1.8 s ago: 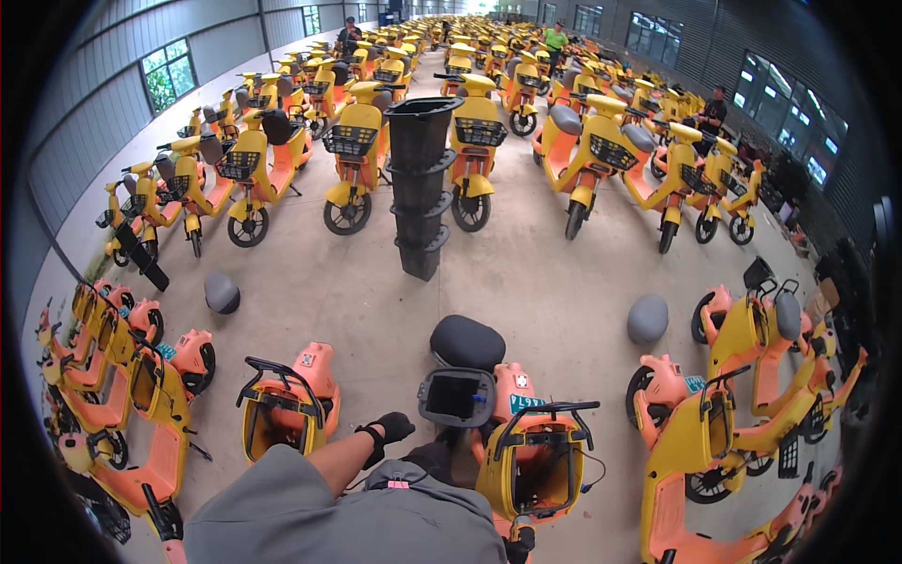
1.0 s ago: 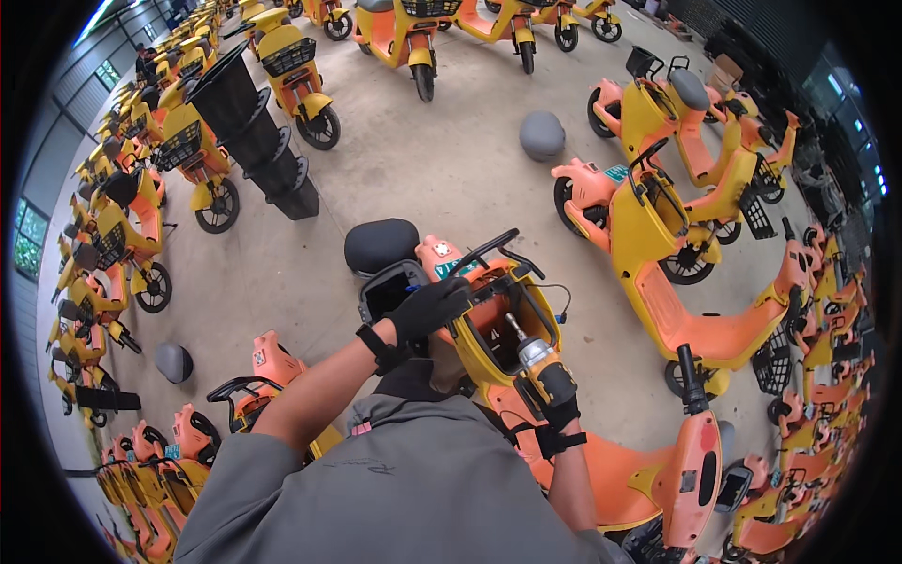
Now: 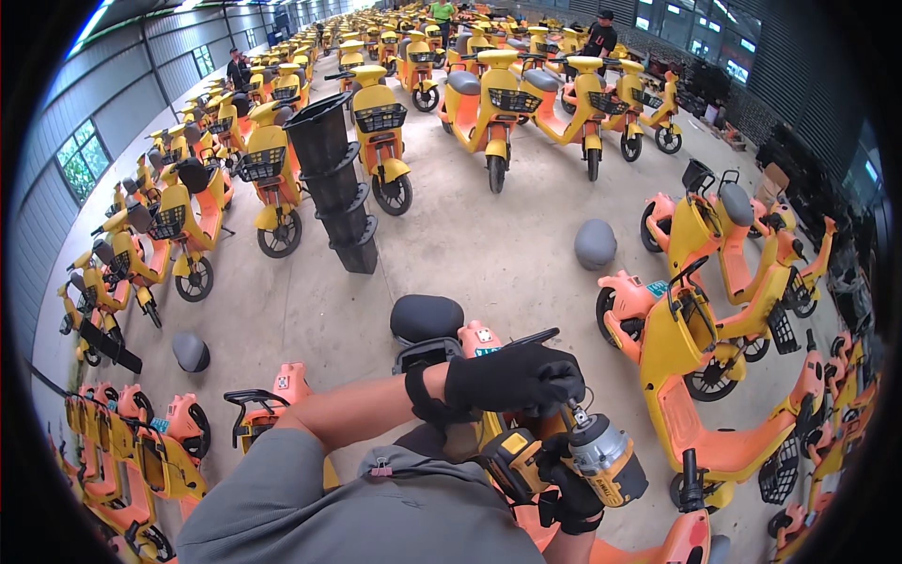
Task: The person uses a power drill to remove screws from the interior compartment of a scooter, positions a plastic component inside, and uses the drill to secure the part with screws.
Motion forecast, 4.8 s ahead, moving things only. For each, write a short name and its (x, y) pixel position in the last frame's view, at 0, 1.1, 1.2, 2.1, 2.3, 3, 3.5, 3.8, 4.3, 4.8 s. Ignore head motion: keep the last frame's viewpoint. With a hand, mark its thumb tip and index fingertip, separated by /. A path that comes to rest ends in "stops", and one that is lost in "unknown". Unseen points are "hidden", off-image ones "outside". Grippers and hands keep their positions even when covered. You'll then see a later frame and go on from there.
yellow and black cordless drill: (603, 455) (587, 487) (589, 488) (567, 476) (554, 474) (570, 480) (567, 471) (565, 477) (565, 478) (591, 474)
left hand: (570, 391)/(566, 400) (549, 460)/(534, 446) (549, 460)/(538, 446) (525, 388)/(533, 394) (542, 367)/(532, 384) (547, 399)/(549, 403) (535, 391)/(538, 392) (534, 381)/(539, 391) (541, 380)/(539, 395) (460, 366)/(458, 373)
right hand: (549, 471)/(557, 445) (557, 457)/(562, 428) (557, 456)/(562, 427) (587, 437)/(558, 401) (543, 453)/(532, 415) (562, 449)/(548, 422) (533, 463)/(536, 438) (526, 470)/(530, 449) (531, 469)/(535, 451) (560, 473)/(571, 466)

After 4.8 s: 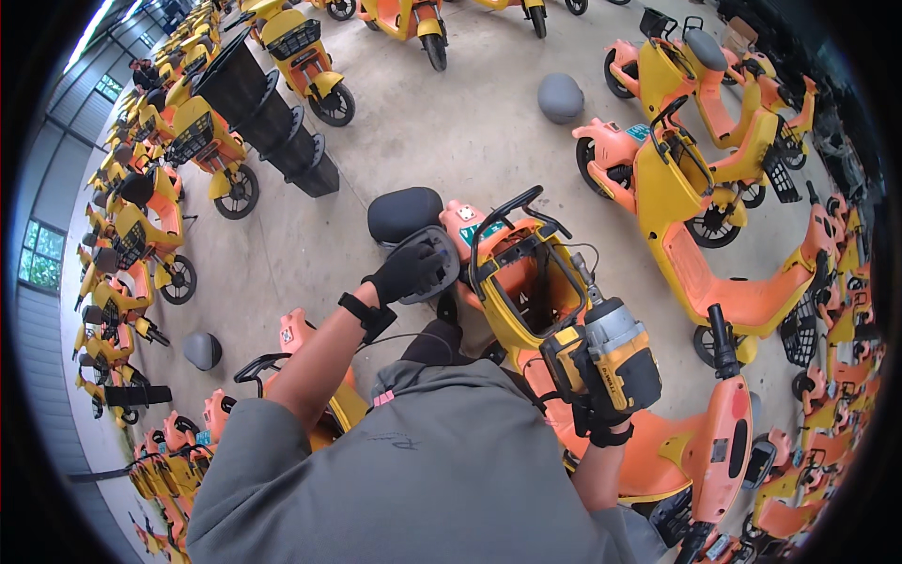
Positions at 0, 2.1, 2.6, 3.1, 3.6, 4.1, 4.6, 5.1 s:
yellow and black cordless drill: (617, 352) (578, 392) (577, 392) (578, 369) (576, 347) (553, 310) (537, 286) (539, 277)
left hand: (443, 257)/(445, 265) (462, 134)/outside unknown
right hand: (583, 356)/(593, 346) (559, 401)/(572, 389) (559, 404)/(569, 391) (557, 388)/(567, 376) (560, 364)/(568, 355) (541, 333)/(548, 315) (529, 314)/(531, 307) (533, 301)/(536, 294)

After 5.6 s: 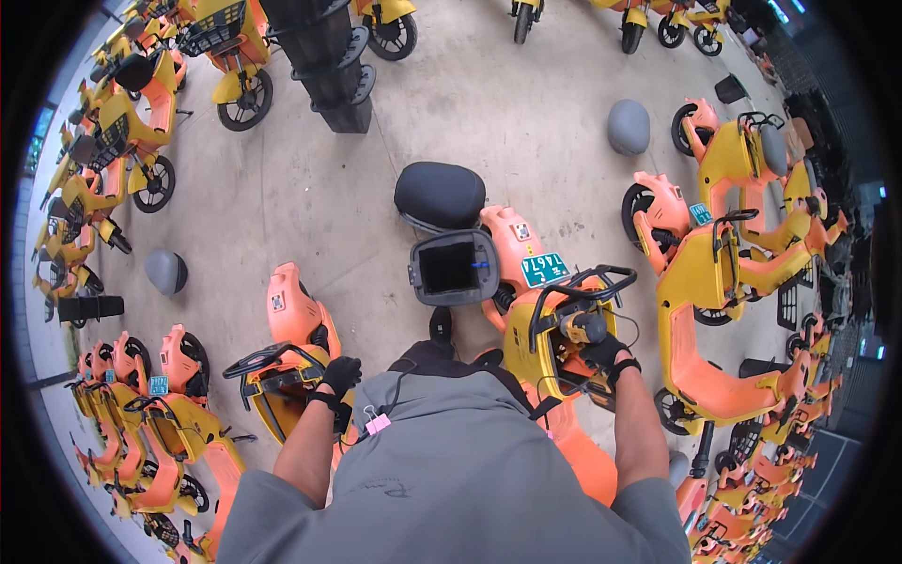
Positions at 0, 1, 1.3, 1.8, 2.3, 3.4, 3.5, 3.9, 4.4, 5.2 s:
left hand: (358, 373)/(356, 371) (358, 358)/(355, 358) (360, 351)/(360, 354) (367, 354)/(363, 354) (379, 352)/(374, 346) (382, 374)/(375, 371) (381, 376)/(375, 373) (375, 380)/(369, 375) (382, 345)/(378, 346) (383, 363)/(375, 355)
right hand: (582, 355)/(582, 345) (568, 360)/(567, 349) (569, 359)/(568, 347) (566, 358)/(566, 348) (564, 361)/(563, 347) (564, 361)/(560, 349) (564, 361)/(560, 348) (562, 357)/(561, 344) (560, 355)/(556, 343) (567, 364)/(563, 354)

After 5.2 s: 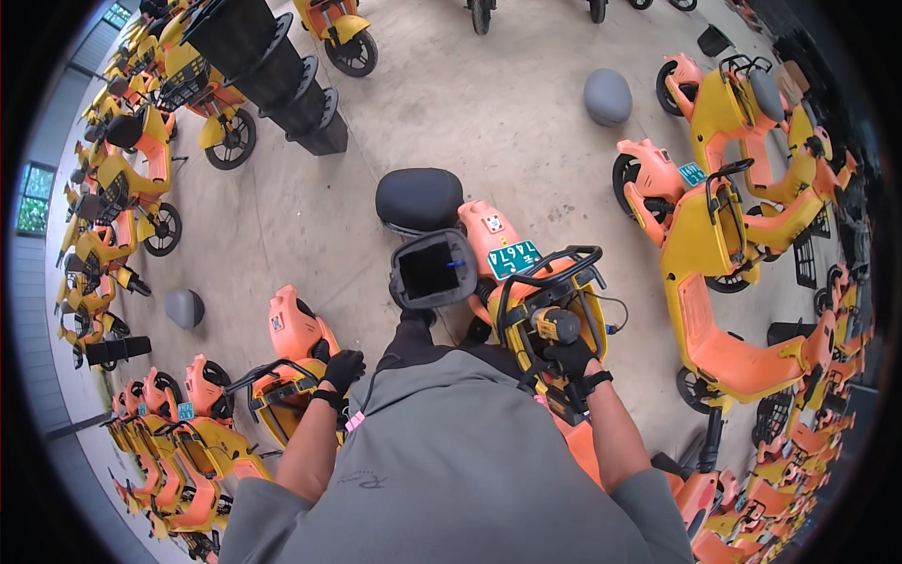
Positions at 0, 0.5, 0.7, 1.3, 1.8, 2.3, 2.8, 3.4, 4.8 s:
yellow and black cordless drill: (558, 326) (561, 326) (560, 329) (572, 343) (573, 411) (570, 416) (566, 382) (563, 357) (560, 310)
left hand: (366, 368)/(359, 361) (362, 361)/(364, 368) (366, 362)/(369, 367) (422, 333)/(421, 322) (520, 318)/(529, 315) (520, 314)/(523, 310) (429, 314)/(426, 314) (399, 312)/(391, 316) (374, 372)/(371, 369)
right hand: (546, 354)/(543, 343) (550, 352)/(548, 342) (551, 356)/(549, 345) (557, 367)/(560, 349) (551, 425)/(561, 411) (549, 429)/(560, 415) (547, 393)/(551, 382) (544, 375)/(549, 353) (558, 339)/(558, 331)

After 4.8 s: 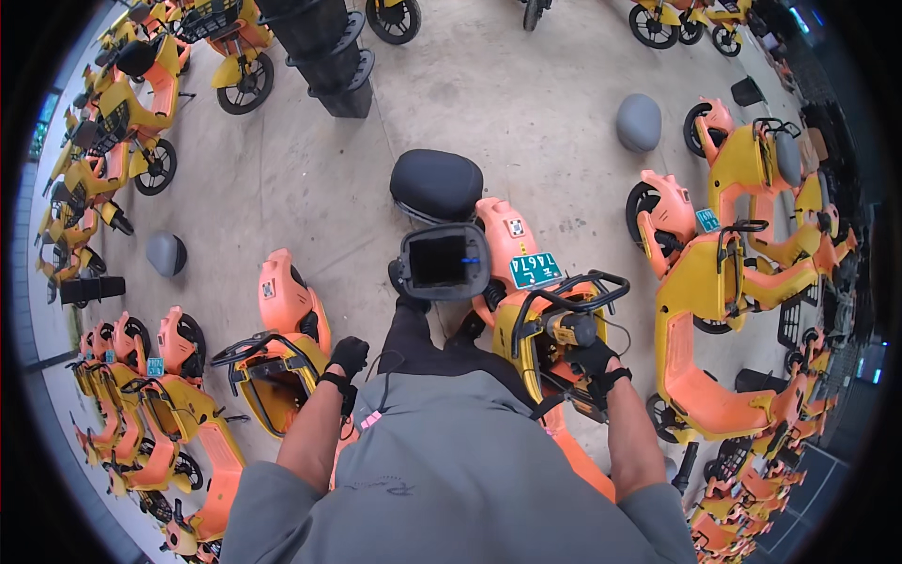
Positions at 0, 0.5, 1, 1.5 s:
yellow and black cordless drill: (572, 330) (576, 337) (567, 351) (565, 399)
left hand: (367, 357)/(364, 353) (365, 341)/(364, 345) (466, 323)/(466, 313) (531, 333)/(547, 322)
right hand: (566, 358)/(566, 350) (564, 364)/(563, 354) (555, 376)/(558, 352) (546, 416)/(555, 396)

